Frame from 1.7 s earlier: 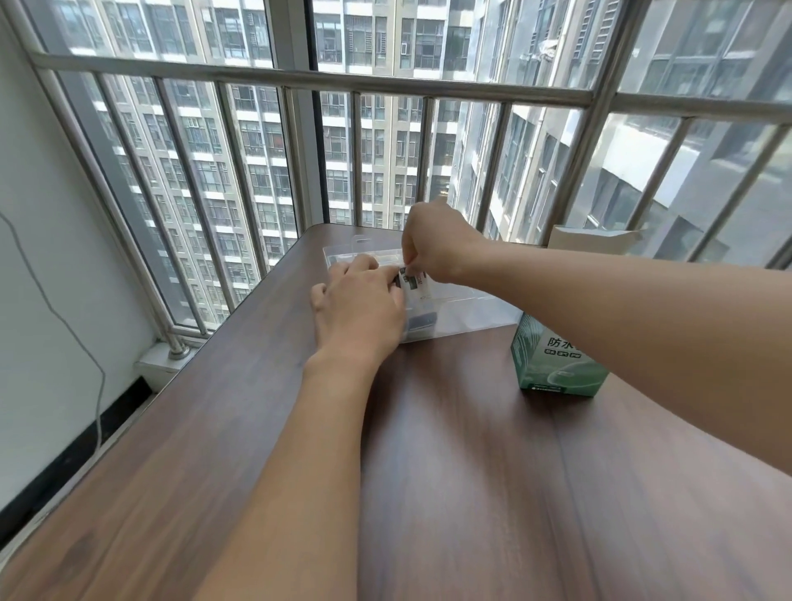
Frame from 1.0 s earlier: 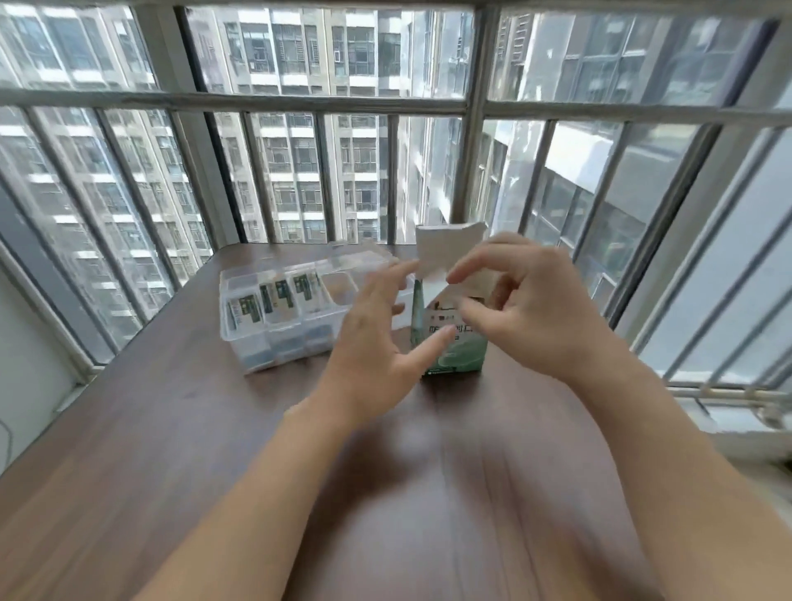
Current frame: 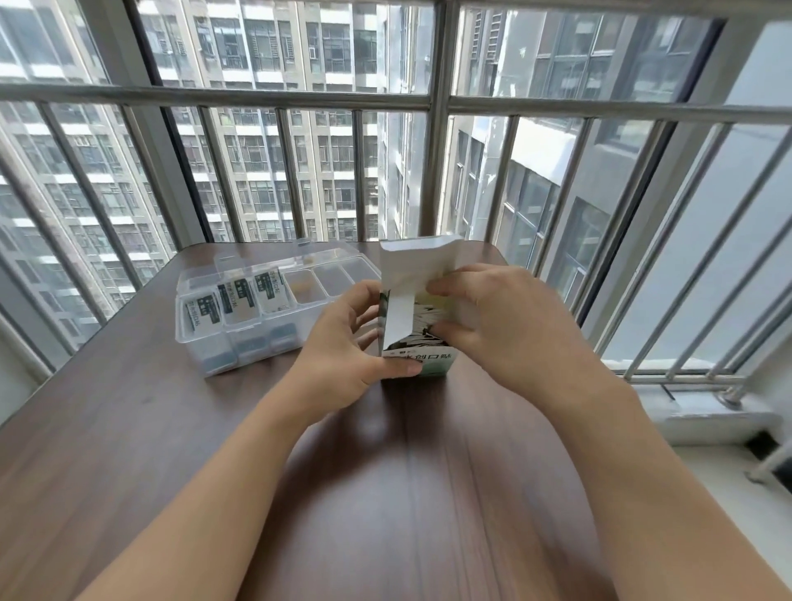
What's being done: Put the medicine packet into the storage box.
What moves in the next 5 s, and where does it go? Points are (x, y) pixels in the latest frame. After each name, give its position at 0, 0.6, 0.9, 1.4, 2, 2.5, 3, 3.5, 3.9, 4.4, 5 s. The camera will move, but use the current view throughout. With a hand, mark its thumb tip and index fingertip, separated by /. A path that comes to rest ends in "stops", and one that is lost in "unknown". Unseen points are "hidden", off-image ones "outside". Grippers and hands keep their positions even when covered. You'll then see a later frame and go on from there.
green and white bandage carton: (417, 327) (423, 337) (425, 344) (429, 340) (426, 330) (415, 322) (418, 324) (381, 328) stops
stack of wrapped bandages: hidden (423, 315) (423, 317) (431, 318) (425, 305) (409, 290) (431, 259) (404, 313) (419, 346) (410, 334) (409, 334)
left hand: (419, 373)/(399, 303) (428, 370)/(406, 302) (413, 309)/(415, 284) (379, 312)/(397, 279) (419, 324)/(408, 307) (411, 325)/(398, 302) (417, 320)/(406, 277) (342, 237)/(412, 280) (431, 324)/(457, 353) (419, 298)/(469, 333) (453, 353)/(444, 359)
right hand: (430, 319)/(419, 279) (441, 310)/(426, 301) (438, 312)/(427, 308) (466, 317)/(434, 305) (461, 318)/(445, 306) (423, 290)/(423, 295) (453, 226)/(449, 223) (451, 284)/(431, 286) (457, 286)/(453, 274) (390, 402)/(408, 248) (385, 397)/(395, 249)

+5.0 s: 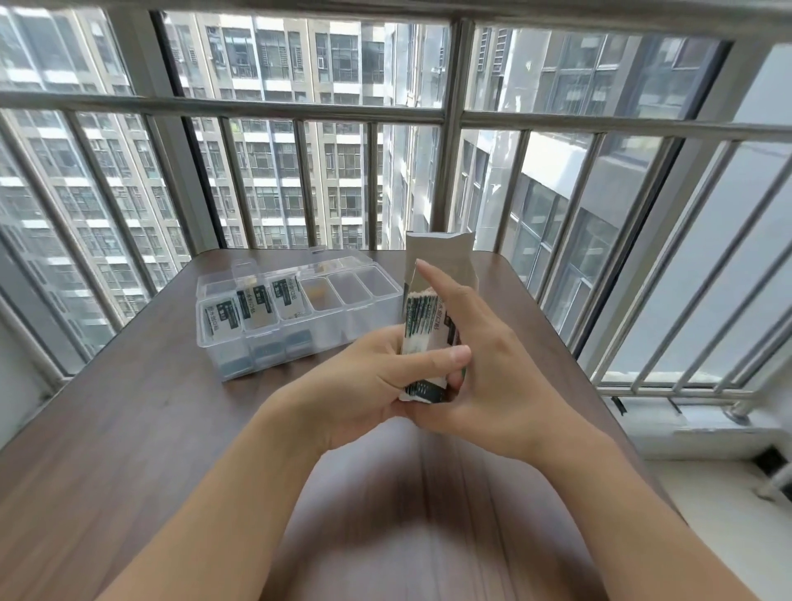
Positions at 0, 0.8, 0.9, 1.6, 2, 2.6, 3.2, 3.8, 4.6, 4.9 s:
stack of wrapped bandages: (428, 343) (330, 331) (278, 313) (225, 254) (254, 268) (270, 263) (239, 246) (271, 280) (267, 322) (274, 309)
left hand: (472, 363)/(462, 369) (379, 377)/(401, 359) (361, 359)/(373, 348) (305, 308)/(296, 269) (323, 331)/(297, 272) (325, 332)/(310, 284) (327, 337)/(311, 281) (325, 331)/(285, 254) (329, 336)/(293, 294) (332, 335)/(291, 290)
right hand: (403, 405)/(416, 261) (366, 327)/(370, 325) (344, 307)/(348, 306) (292, 253)/(300, 239) (303, 269)/(307, 262) (316, 263)/(317, 256) (286, 241)/(302, 233) (305, 284)/(322, 272) (279, 290)/(323, 294) (315, 277)/(325, 290)

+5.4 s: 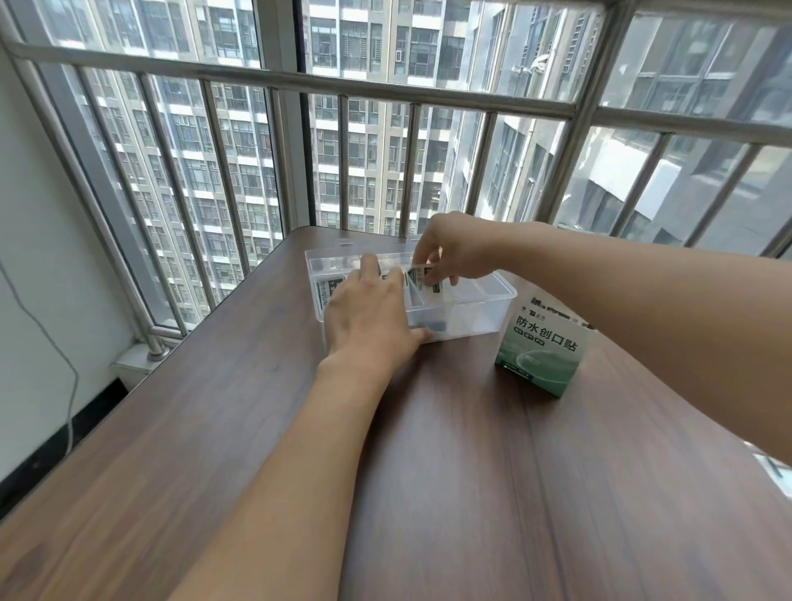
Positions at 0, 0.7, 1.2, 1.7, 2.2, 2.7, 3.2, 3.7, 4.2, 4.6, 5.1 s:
green and white bandage carton: (544, 342) (544, 342) (544, 342) (544, 342) (544, 342) (544, 342) (544, 342) (630, 329) (635, 345) (624, 347) (623, 353)
left hand: (441, 329)/(397, 279) (427, 339)/(391, 289) (425, 335)/(392, 285) (428, 325)/(377, 271) (431, 322)/(376, 269) (427, 325)/(371, 260) (449, 319)/(386, 235) (589, 381)/(522, 269) (580, 398)/(537, 305) (580, 397)/(543, 304) (593, 407)/(567, 306)
right hand: (426, 278)/(414, 267) (423, 272)/(426, 269) (421, 279)/(422, 271) (405, 277)/(395, 269) (395, 274)/(391, 260) (397, 270)/(392, 272) (506, 240)/(527, 249) (585, 355)/(584, 347) (629, 334)/(629, 308) (590, 350)/(586, 327) (576, 346)/(568, 334)

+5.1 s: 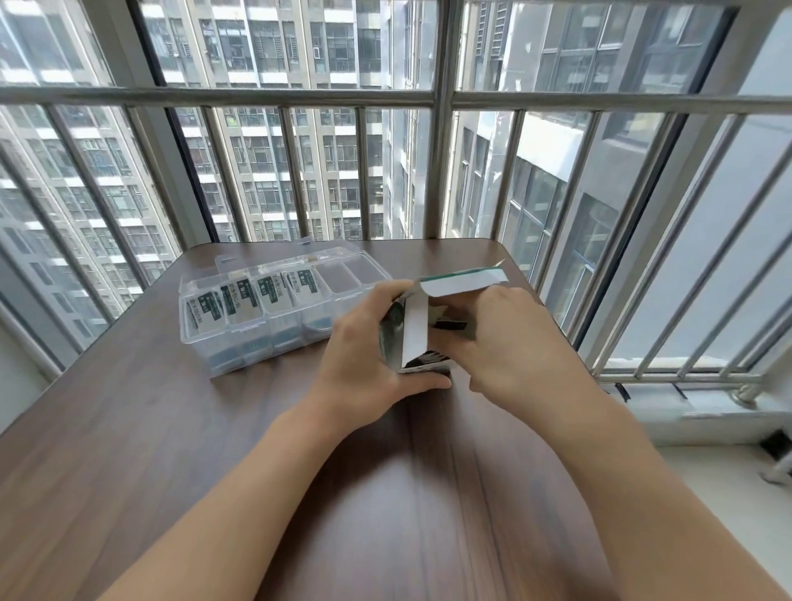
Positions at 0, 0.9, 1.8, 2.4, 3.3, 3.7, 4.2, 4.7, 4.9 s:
stack of wrapped bandages: hidden hidden hidden (427, 323) (412, 344) (402, 354) (400, 338) (400, 333) (394, 325)
left hand: (452, 378)/(418, 289) (456, 383)/(426, 290) (455, 381)/(429, 290) (449, 371)/(410, 290) (320, 228)/(373, 288) (449, 330)/(468, 359) (453, 313)/(441, 354) (422, 271)/(447, 318) (443, 335)/(441, 324)
right hand: (419, 326)/(418, 315) (447, 315)/(431, 319) (451, 317)/(445, 331) (435, 309)/(435, 318) (452, 312)/(430, 319) (417, 302)/(409, 300) (393, 412)/(382, 259) (383, 397)/(376, 242) (378, 397)/(372, 235)

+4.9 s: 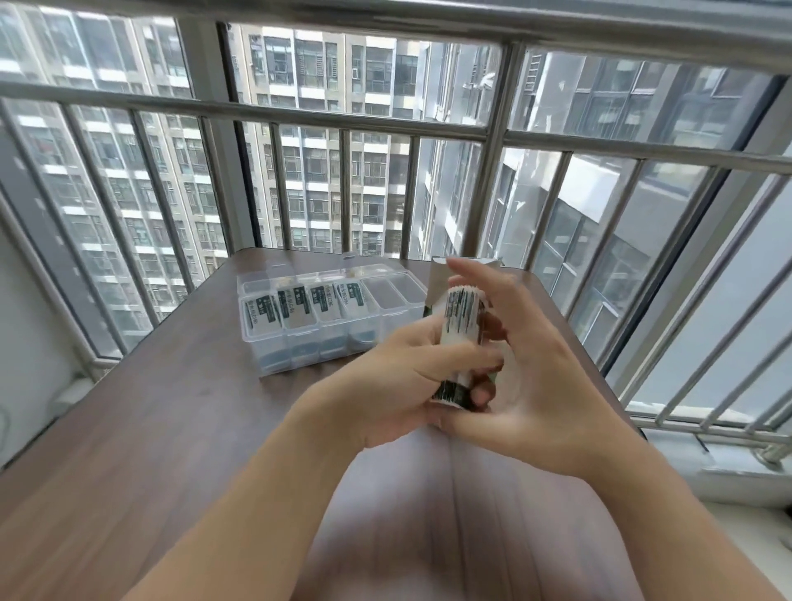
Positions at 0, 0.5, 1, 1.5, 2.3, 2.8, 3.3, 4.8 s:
stack of wrapped bandages: (459, 346) (384, 303) (384, 241) (380, 275) (383, 279) (374, 277) (380, 293) (383, 287)
left hand: (503, 360)/(503, 350) (401, 339)/(413, 302) (355, 306)/(348, 271) (382, 329)/(360, 293) (388, 333)/(386, 294) (386, 334)/(386, 295) (384, 337)/(384, 299) (372, 299)/(323, 260)
right hand: (438, 412)/(450, 262) (406, 288)/(393, 279) (383, 222)/(380, 222) (372, 257)/(371, 262) (386, 291)/(374, 272) (377, 299)/(369, 275) (381, 292)/(367, 280) (468, 318)/(485, 352)

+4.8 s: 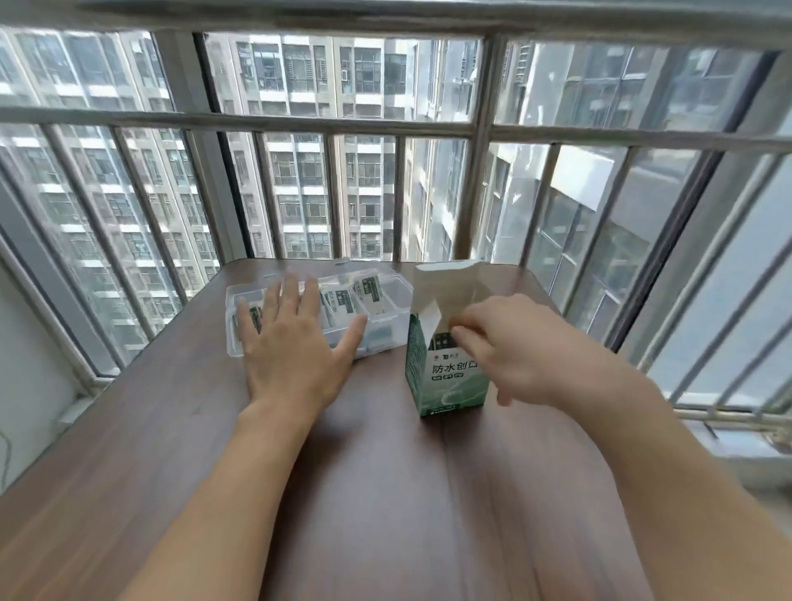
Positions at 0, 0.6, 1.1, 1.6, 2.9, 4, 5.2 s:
green and white bandage carton: (447, 357) (456, 340) (454, 364) (433, 350) (425, 347) (442, 351) (495, 297)
stack of wrapped bandages: hidden hidden hidden hidden (457, 373) (499, 273) (417, 366)
left hand: (361, 306)/(310, 268) (473, 383)/(452, 315) (468, 395)/(457, 328) (452, 384)/(436, 316) (449, 378)/(429, 315) (457, 378)/(428, 329) (454, 353)/(457, 374)
right hand: (459, 321)/(477, 356) (475, 367)/(474, 322) (468, 385)/(459, 398) (453, 369)/(436, 367) (439, 387)/(423, 374) (525, 261)/(505, 273) (388, 433)/(411, 264)

